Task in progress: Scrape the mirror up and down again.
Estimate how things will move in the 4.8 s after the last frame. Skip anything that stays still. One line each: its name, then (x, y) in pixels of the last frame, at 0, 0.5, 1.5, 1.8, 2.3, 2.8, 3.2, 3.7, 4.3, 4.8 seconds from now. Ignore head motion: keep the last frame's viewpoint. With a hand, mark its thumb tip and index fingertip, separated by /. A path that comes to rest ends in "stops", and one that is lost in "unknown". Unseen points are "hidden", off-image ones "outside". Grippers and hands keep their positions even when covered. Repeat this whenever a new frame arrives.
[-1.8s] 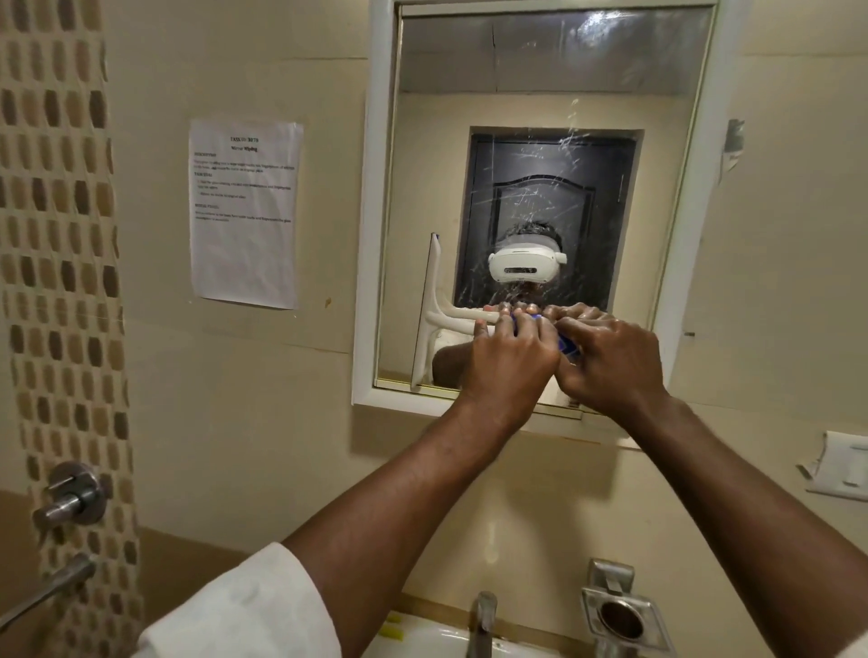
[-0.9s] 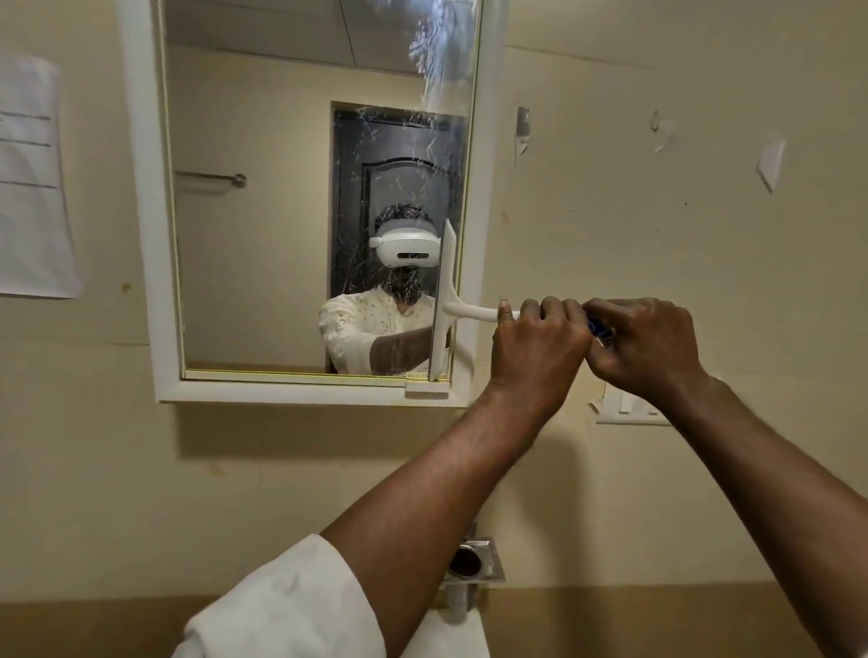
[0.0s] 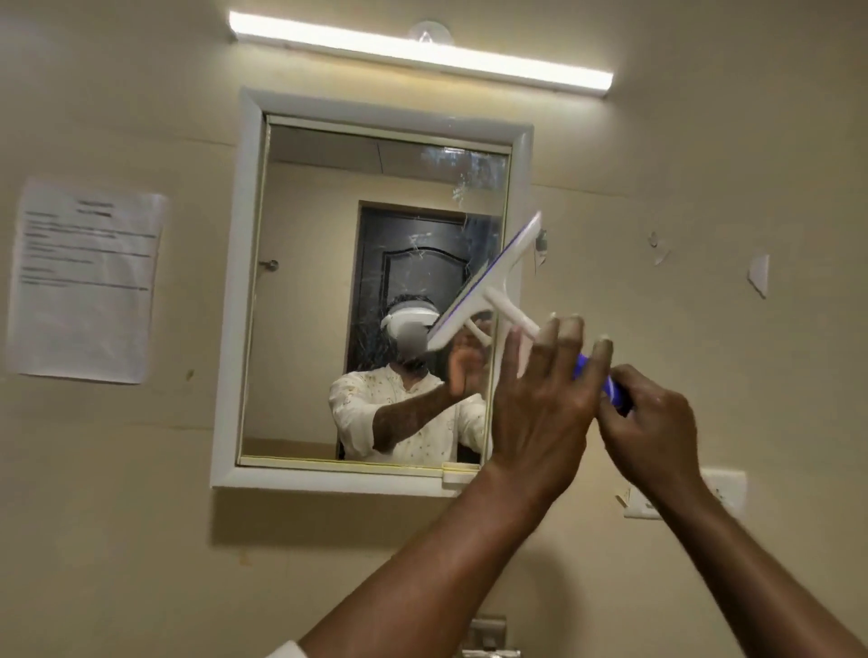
white squeegee with blue handle: (519, 319) (404, 222) (320, 155) (325, 166) (325, 219) (317, 298) (311, 387) (303, 487) (296, 508) (374, 226)
left hand: (573, 386)/(596, 341) (395, 308)/(410, 311) (304, 238)/(328, 262) (321, 261)/(337, 276) (313, 331)/(334, 345) (304, 401)/(323, 418) (295, 507)/(312, 524) (271, 648)/outside (266, 657)/outside (365, 332)/(385, 353)
right hand: (592, 383)/(600, 402) (393, 272)/(380, 288) (316, 164)/(302, 175) (321, 170)/(311, 188) (317, 223)/(315, 246) (305, 305)/(308, 314) (294, 397)/(299, 397) (285, 505)/(277, 529) (284, 514)/(272, 552) (369, 233)/(349, 262)

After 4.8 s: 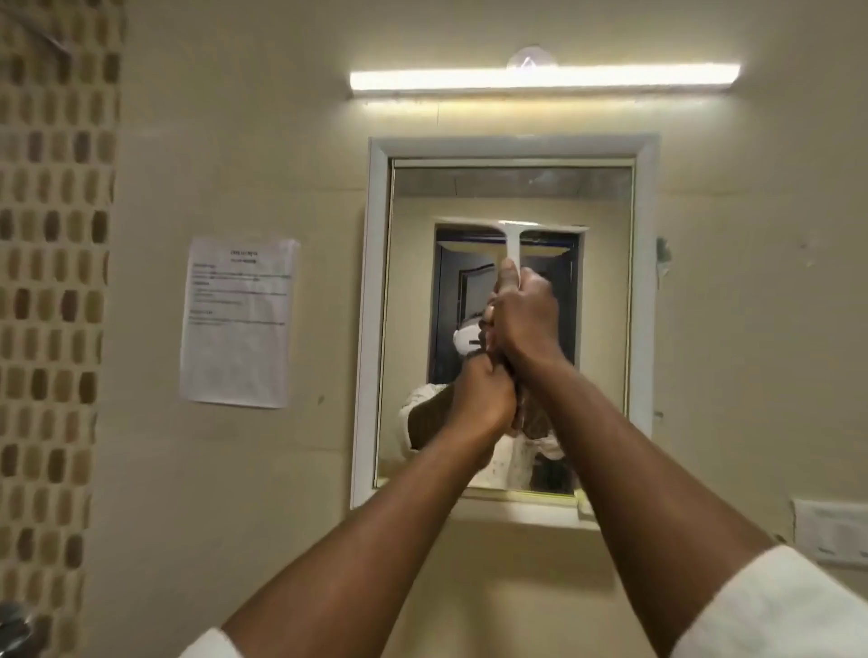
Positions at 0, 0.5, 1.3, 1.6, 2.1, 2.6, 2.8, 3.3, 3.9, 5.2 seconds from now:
white squeegee with blue handle: (513, 254) (541, 191) (545, 278) (542, 340) (533, 434) (535, 507) (537, 534) (552, 435) (577, 199) (563, 305)
left hand: (505, 358)/(527, 379) (538, 284)/(553, 305) (544, 384)/(570, 403) (542, 453)/(557, 459) (536, 568)/(556, 586) outside outside (548, 567)/(580, 602) (578, 283)/(597, 310) (550, 397)/(573, 417)
right hand: (508, 261)/(489, 291) (539, 191)/(526, 216) (543, 278)/(528, 303) (538, 343)/(521, 362) (528, 446)/(513, 462) (529, 519)/(516, 551) (531, 547)/(518, 581) (546, 443)/(524, 470) (552, 201)/(557, 220) (540, 306)/(534, 326)

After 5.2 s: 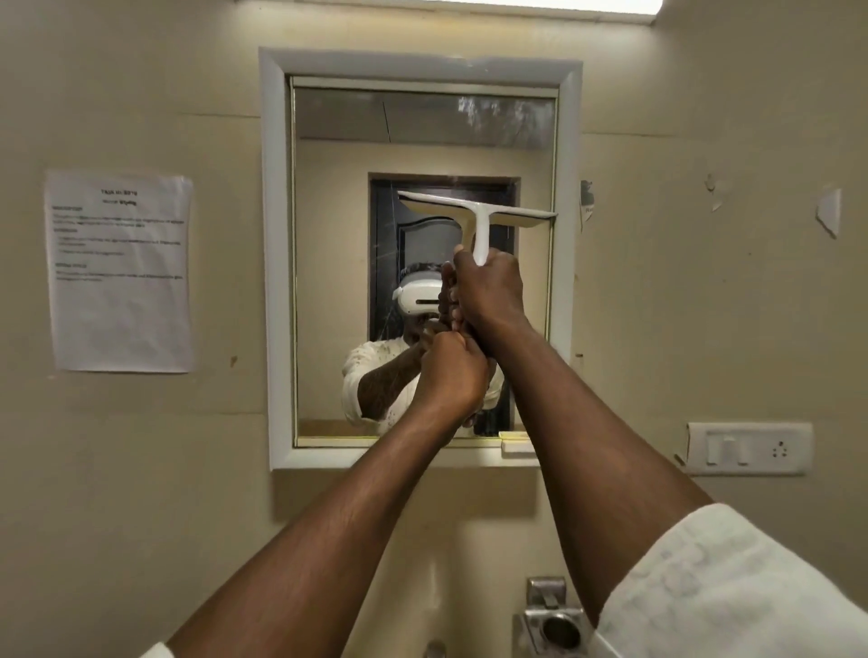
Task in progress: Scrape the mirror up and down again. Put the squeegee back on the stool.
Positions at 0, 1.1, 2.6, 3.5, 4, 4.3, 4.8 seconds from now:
white squeegee with blue handle: (481, 244) (481, 451) (309, 434) outside outside outside outside
left hand: (470, 341)/(491, 360) (467, 562)/(490, 610) (297, 533)/(332, 558) outside outside outside outside
right hand: (459, 246)/(454, 269) (457, 459)/(455, 483) (303, 454)/(286, 462) outside outside outside outside

